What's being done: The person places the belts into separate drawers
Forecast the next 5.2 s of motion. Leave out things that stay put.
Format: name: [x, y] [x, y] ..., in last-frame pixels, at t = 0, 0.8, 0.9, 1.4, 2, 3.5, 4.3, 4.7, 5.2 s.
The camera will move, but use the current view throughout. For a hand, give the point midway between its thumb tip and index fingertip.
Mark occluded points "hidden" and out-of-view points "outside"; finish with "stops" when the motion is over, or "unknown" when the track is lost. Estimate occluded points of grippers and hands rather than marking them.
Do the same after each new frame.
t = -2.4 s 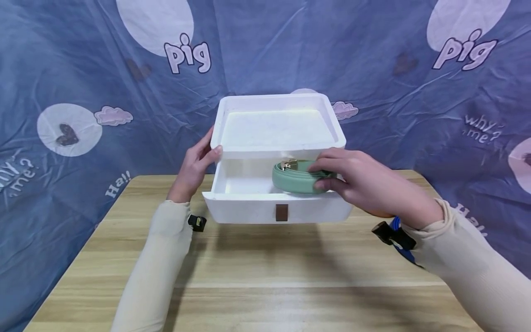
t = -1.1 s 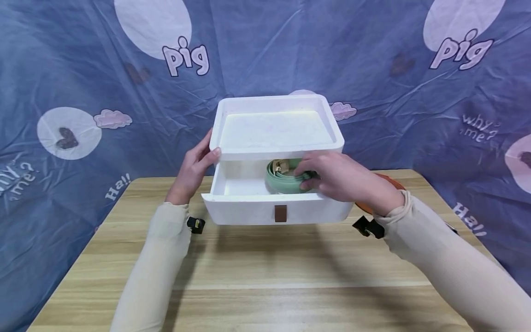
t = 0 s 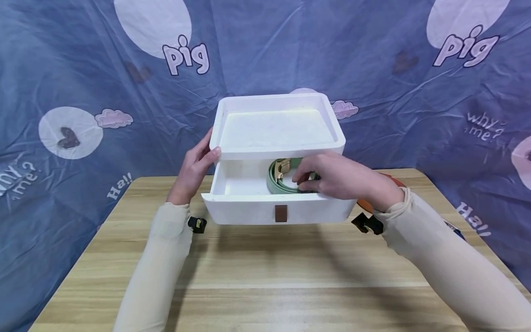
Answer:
right hand: [303, 188] [316, 166] [318, 165] [320, 170] [319, 195] [282, 227] [284, 231] [281, 224] [280, 218]

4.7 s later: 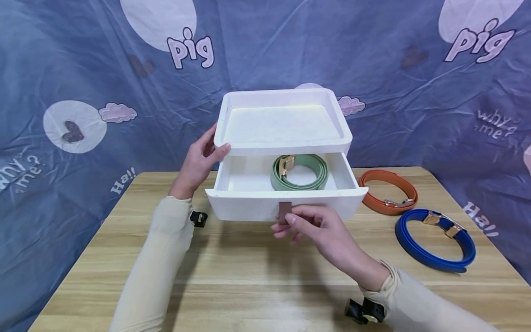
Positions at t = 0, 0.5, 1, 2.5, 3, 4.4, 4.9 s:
white drawer with brown tab: [285, 196] [285, 193] [285, 192] [285, 187] [285, 184] [284, 180] [284, 178]
right hand: [287, 222] [286, 216] [285, 214] [285, 207] [285, 202] [284, 196] [283, 194]

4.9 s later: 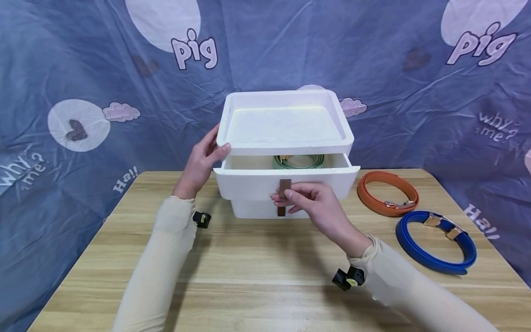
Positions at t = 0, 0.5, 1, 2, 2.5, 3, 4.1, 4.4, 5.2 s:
right hand: [285, 194] [284, 191] [284, 187] [285, 182] [285, 180] [285, 177] stops

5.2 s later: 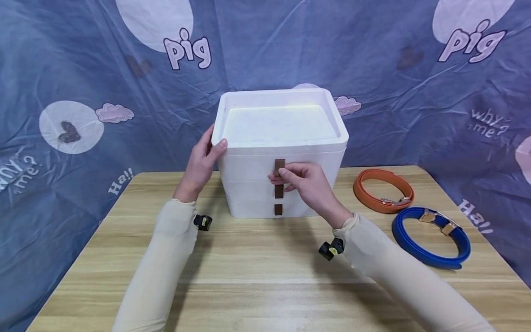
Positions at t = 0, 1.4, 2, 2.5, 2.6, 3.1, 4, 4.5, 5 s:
right hand: [280, 172] [286, 197] [282, 196] [282, 200] [282, 200] [283, 201] [283, 205] stops

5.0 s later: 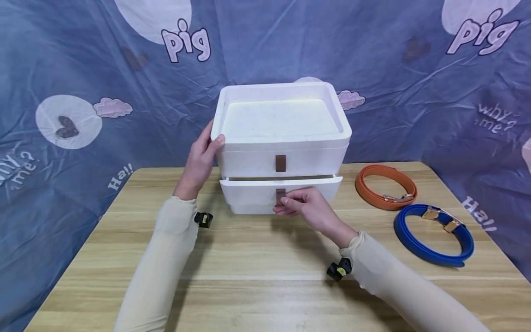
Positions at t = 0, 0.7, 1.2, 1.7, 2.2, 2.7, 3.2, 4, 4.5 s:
right hand: [284, 204] [284, 204] [284, 207] [284, 209] [284, 211] [284, 211] [284, 212] [284, 215] [284, 217]

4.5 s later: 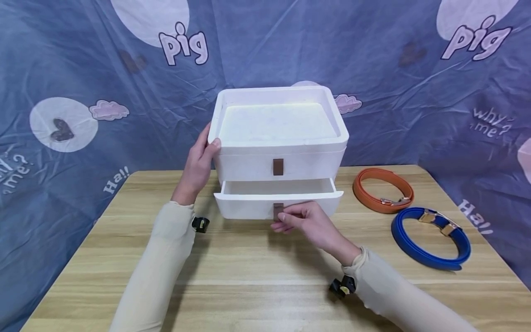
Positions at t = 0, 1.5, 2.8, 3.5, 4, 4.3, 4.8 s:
right hand: [281, 220] [282, 224] [281, 227] [282, 231] [282, 232] stops

